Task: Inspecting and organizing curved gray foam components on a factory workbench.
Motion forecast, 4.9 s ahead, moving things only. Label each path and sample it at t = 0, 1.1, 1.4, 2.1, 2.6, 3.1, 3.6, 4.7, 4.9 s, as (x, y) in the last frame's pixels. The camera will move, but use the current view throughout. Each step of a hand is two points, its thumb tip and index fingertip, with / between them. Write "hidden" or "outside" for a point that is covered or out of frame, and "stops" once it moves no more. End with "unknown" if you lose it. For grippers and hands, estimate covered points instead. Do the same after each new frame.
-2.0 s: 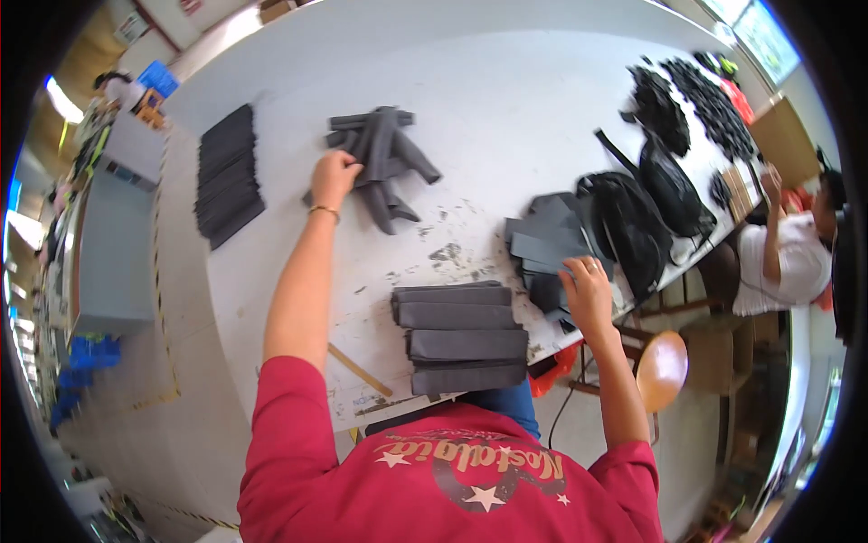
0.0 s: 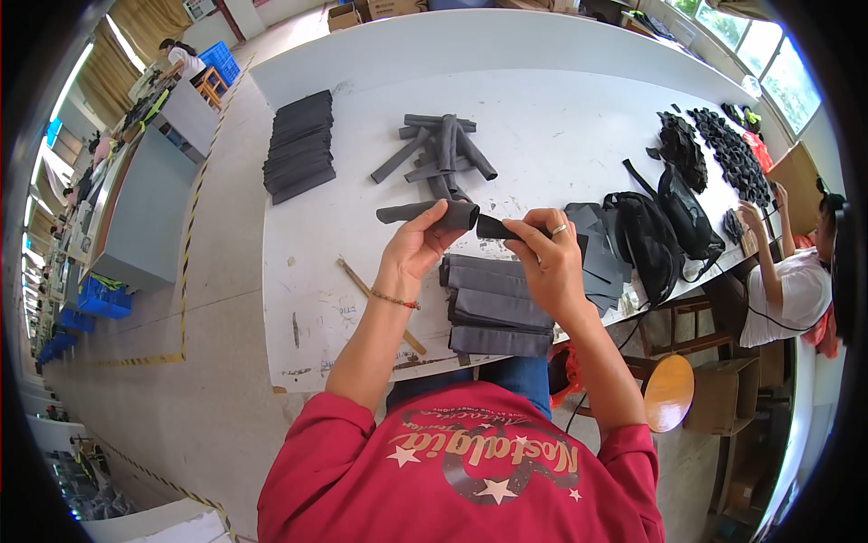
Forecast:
gray fabric sleeve: (427, 213) (418, 224) (419, 226) (419, 231) (425, 233) (423, 234) (427, 233) (496, 275) (496, 275)
flat dark foam insert: (522, 232) (479, 262) (483, 261) hidden hidden hidden hidden hidden hidden
left hand: (441, 201)/(449, 201) (466, 221)/(486, 222) (456, 223)/(478, 221) (458, 224)/(481, 221) (442, 220)/(462, 214) (444, 228)/(468, 220) (430, 216)/(460, 205) (409, 186)/(408, 190) (417, 156)/(417, 152)
right hand: (512, 245)/(511, 224) (475, 268)/(480, 249) (479, 277)/(485, 260) (490, 278)/(493, 266) (496, 272)/(498, 268) (484, 273)/(486, 266) (498, 247)/(494, 250) (547, 272)/(551, 266) (586, 259)/(589, 255)

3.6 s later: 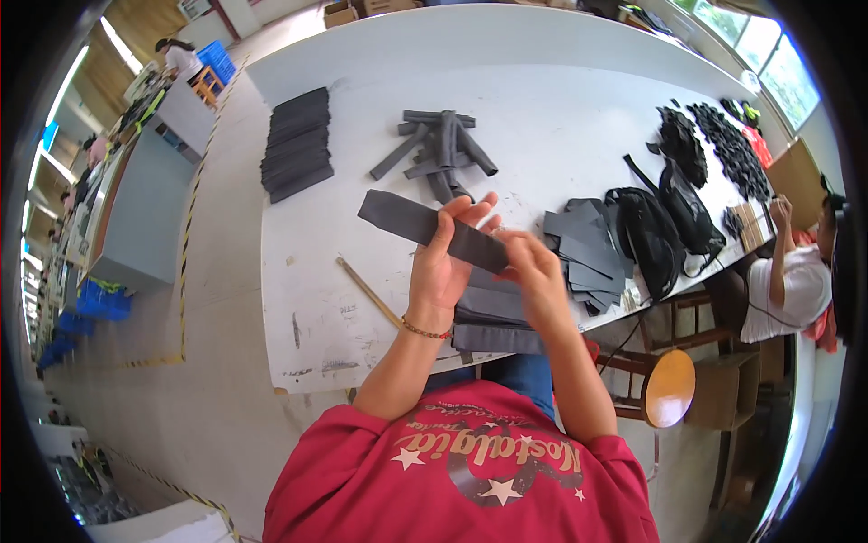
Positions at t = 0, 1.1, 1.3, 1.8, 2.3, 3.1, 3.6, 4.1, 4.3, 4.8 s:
gray fabric sleeve: (433, 229) (500, 272) (500, 272) (500, 272) (500, 272) (500, 272) (500, 272) hidden hidden hidden
gray fabric sleeve: (448, 138) (448, 138) (448, 138) (450, 133) (454, 176) (471, 206) (469, 207) (444, 199) (431, 207) (433, 211)
flat dark foam insert: hidden hidden hidden (582, 256) (581, 249) (537, 258) (549, 245) (505, 261) (492, 256) hidden
left hand: (437, 212)/(467, 202) (412, 182)/(411, 185) (420, 151)/(421, 148) (444, 143)/(439, 143) (450, 185)/(451, 184) (475, 201)/(481, 199) (485, 210)/(482, 199) (493, 212)/(505, 212) (474, 208)/(486, 208) (477, 214)/(491, 210)
right hand: (505, 244)/(500, 247) (552, 269)/(556, 263) (590, 256)/(593, 253) (600, 254)/(603, 246) (585, 260)/(588, 252) (519, 270)/(528, 243) (529, 249)/(537, 233) (495, 263)/(507, 242) (492, 261)/(502, 237) (502, 266)/(509, 251)

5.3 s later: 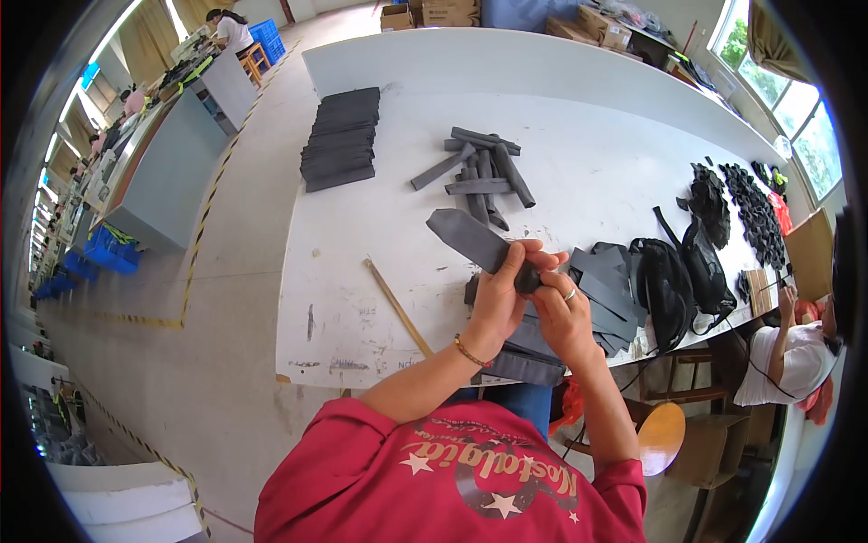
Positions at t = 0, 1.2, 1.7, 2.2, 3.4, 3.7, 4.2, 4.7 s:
gray fabric sleeve: (480, 244) (503, 266) (527, 295) (523, 305) stops
gray fabric sleeve: (479, 186) (479, 186) (479, 186) (479, 186) (480, 256) (493, 252) (500, 259) (514, 262)
flat dark foam insert: hidden hidden hidden (597, 293) (575, 281) (566, 307) (558, 316) (548, 303)
left hand: (511, 244)/(535, 244) (465, 233)/(480, 229) (481, 261)/(479, 255) (483, 174)/(478, 169) (482, 246)/(482, 244) (496, 230)/(497, 233) (503, 264)/(499, 239) (507, 263)/(508, 243)
right hand: (532, 297)/(537, 294) (552, 284)/(554, 288) (571, 298)/(572, 301) (605, 304)/(609, 296) (571, 304)/(585, 294) (562, 328)/(579, 296) (548, 331)/(570, 305) (555, 317)/(562, 308)

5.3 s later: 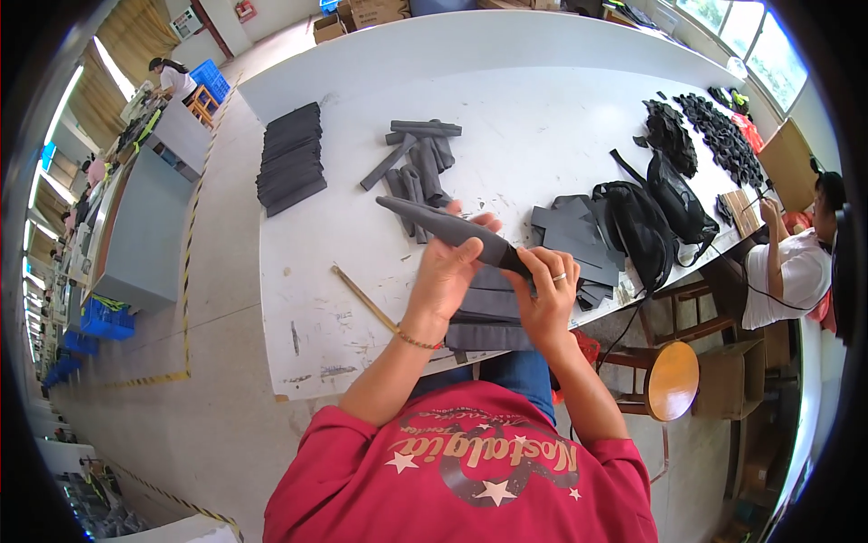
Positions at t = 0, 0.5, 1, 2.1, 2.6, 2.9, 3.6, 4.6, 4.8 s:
gray fabric sleeve: (445, 227) (434, 205) (429, 213) (432, 240) (428, 238) (428, 238) (440, 237) (493, 262) (489, 279)
flat dark foam insert: (517, 262) (494, 262) hidden hidden hidden hidden hidden hidden hidden
left hand: (477, 238)/(454, 205) (477, 221)/(484, 217) (463, 225)/(478, 218) (439, 214)/(459, 211) (450, 233)/(473, 227) (453, 232)/(474, 224) (437, 216)/(463, 209) (376, 215)/(388, 212) (375, 202)/(381, 205)
right hand: (511, 272)/(523, 252) (484, 268)/(500, 250) (475, 277)/(485, 260) (494, 290)/(499, 273) (486, 281)/(488, 274) (484, 277)/(486, 269) (496, 250)/(494, 255) (539, 254)/(541, 258) (533, 278)/(538, 273)

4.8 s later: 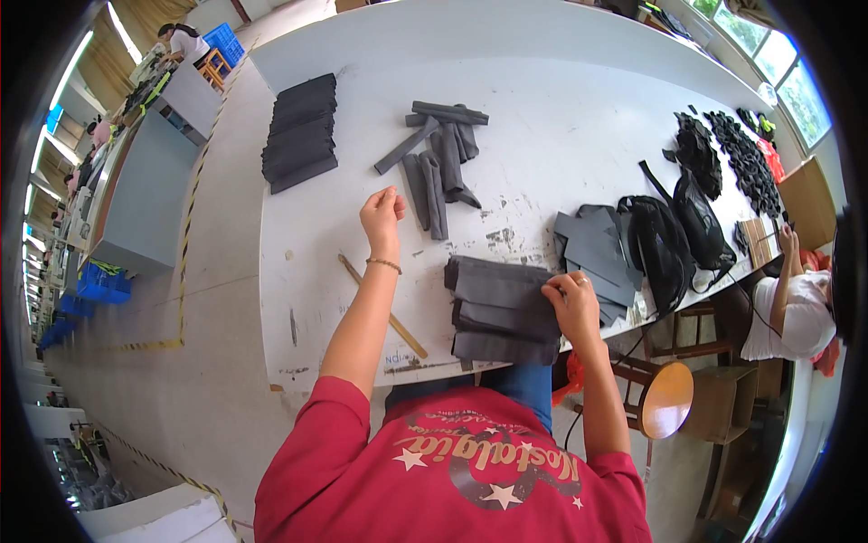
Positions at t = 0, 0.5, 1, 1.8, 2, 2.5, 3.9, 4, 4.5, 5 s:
gray fabric sleeve: (434, 195) (475, 183) (474, 211) (471, 249) (472, 251) (481, 255) (436, 252) (440, 249) stops
flat dark foam insert: hidden (583, 230) (568, 235) (534, 271) (535, 280) (521, 271) hidden hidden hidden hidden
left hand: (389, 187)/(395, 189) (436, 205)/(429, 202) (410, 217)/(407, 210) (455, 210)/(464, 215) (471, 219)/(478, 216) (485, 227)/(493, 219) (497, 243)/(521, 243) (495, 241)/(520, 243) (478, 231)/(501, 223) (473, 229)/(495, 219)
right hand: (550, 288)/(556, 283) (584, 270)/(595, 244) (562, 248)/(568, 246) (532, 291)/(547, 281) (532, 301)/(544, 271) (534, 286)/(537, 271) (506, 291)/(510, 277) (512, 296)/(516, 282) (512, 287)/(516, 282) (495, 282)/(505, 273)

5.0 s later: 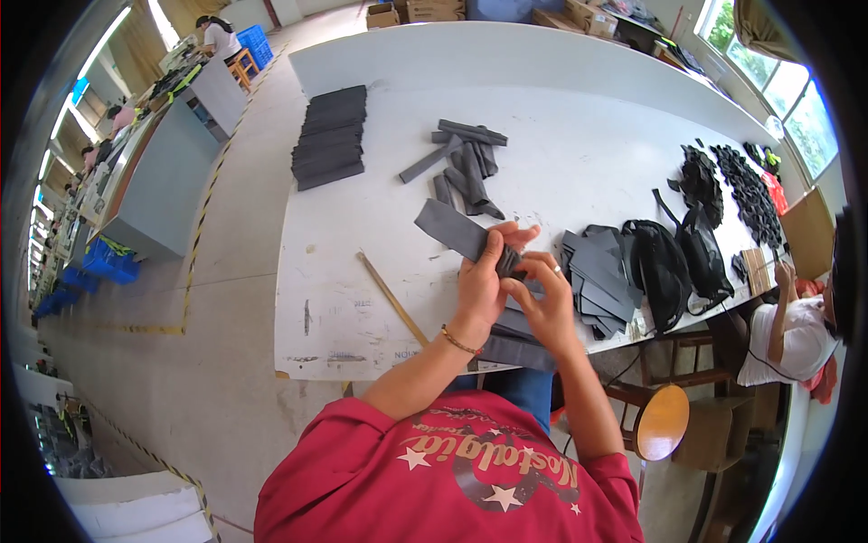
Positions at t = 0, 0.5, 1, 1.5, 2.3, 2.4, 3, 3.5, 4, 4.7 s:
gray fabric sleeve: (464, 235) (482, 245) (511, 270) (514, 293) stops
gray fabric sleeve: (443, 191) (443, 191) (443, 191) (438, 214) (444, 226) (456, 235) (481, 232) (487, 247) (478, 240) (478, 237)
flat dark foam insert: hidden hidden hidden hidden (595, 270) (595, 266) (509, 277) (528, 281) stops
left hand: (493, 232)/(512, 226) (462, 218)/(481, 212) (459, 228)/(467, 231) (438, 207)/(422, 209) (441, 227)/(443, 226) (450, 236)/(457, 231) (488, 239)/(492, 237) (486, 237)/(491, 235) (484, 236)/(485, 228) (486, 236)/(485, 226)
right hand: (508, 284)/(518, 275) (526, 266)/(536, 262) (552, 281)/(556, 277) (592, 285)/(601, 279) (604, 279)/(611, 274) (594, 280)/(608, 276) (518, 300)/(522, 275) (539, 296)/(541, 280) (543, 293)/(544, 274) (540, 291)/(542, 271)

